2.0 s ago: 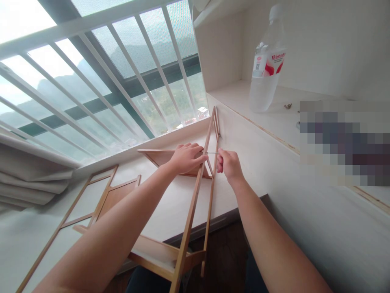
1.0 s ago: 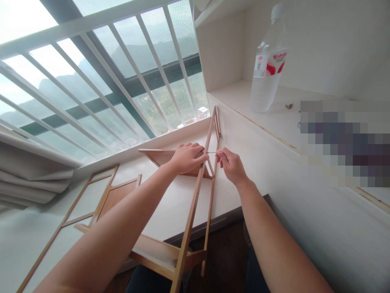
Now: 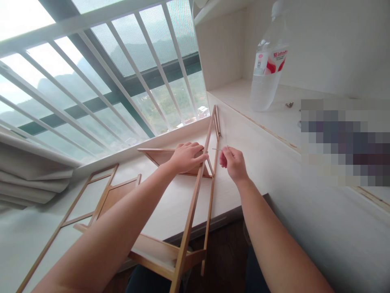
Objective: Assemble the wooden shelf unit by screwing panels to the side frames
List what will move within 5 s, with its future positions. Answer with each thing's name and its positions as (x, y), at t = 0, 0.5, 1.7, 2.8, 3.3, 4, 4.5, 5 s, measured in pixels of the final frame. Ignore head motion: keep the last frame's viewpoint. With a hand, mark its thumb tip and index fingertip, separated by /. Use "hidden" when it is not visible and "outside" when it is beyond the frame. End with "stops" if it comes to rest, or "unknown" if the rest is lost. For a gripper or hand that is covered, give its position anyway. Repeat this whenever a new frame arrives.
right hand: (223, 147)/(221, 161) (219, 152)/(218, 161) (221, 147)/(222, 163) (219, 151)/(213, 154) (217, 149)/(220, 165) (218, 150)/(218, 160) (218, 150)/(215, 157) (217, 150)/(218, 164)

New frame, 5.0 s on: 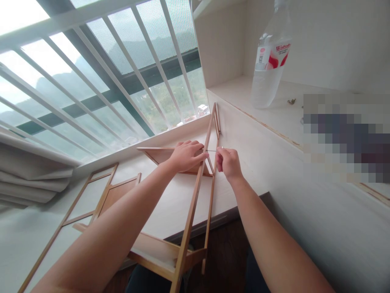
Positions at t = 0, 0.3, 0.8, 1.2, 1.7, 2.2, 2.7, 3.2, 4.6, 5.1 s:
right hand: (218, 148)/(218, 162) (218, 147)/(220, 164) (217, 147)/(217, 158) (217, 148)/(214, 154) (218, 148)/(214, 154) (218, 149)/(214, 154) (218, 150)/(214, 154) (218, 150)/(213, 153) (220, 145)/(220, 159) (219, 148)/(216, 155)

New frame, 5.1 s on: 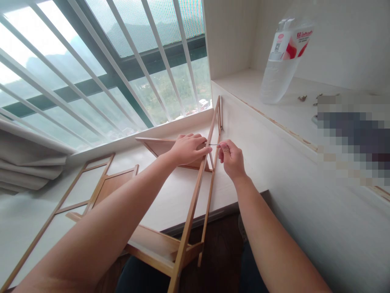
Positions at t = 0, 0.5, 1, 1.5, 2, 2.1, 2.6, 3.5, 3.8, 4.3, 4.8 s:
right hand: (223, 143)/(218, 150) (222, 143)/(217, 152) (221, 143)/(225, 156) (221, 144)/(227, 155) (221, 145)/(230, 155) (221, 144)/(229, 155) (224, 141)/(229, 152) (222, 144)/(219, 152) (221, 144)/(217, 149) (221, 145)/(216, 151) (221, 143)/(224, 155)

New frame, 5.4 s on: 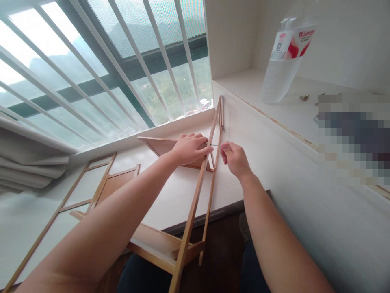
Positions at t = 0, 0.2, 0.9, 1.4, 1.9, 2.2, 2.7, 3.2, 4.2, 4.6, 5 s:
right hand: (222, 143)/(222, 156) (222, 144)/(222, 154) (221, 145)/(219, 151) (221, 141)/(221, 155) (221, 141)/(223, 154) (220, 140)/(222, 149) (221, 140)/(225, 140) (226, 144)/(228, 140) (223, 142)/(222, 145) (222, 148)/(219, 148) (221, 146)/(219, 144)

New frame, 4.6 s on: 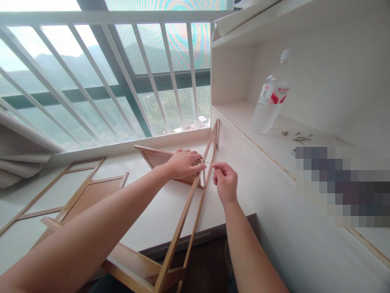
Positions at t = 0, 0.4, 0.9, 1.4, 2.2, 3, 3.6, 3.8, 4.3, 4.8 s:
right hand: (215, 167)/(212, 167) (215, 165)/(213, 163) (214, 164)/(211, 164) (218, 165)/(214, 166) (218, 163)/(215, 173) (217, 165)/(219, 165) (218, 164)/(220, 171) stops

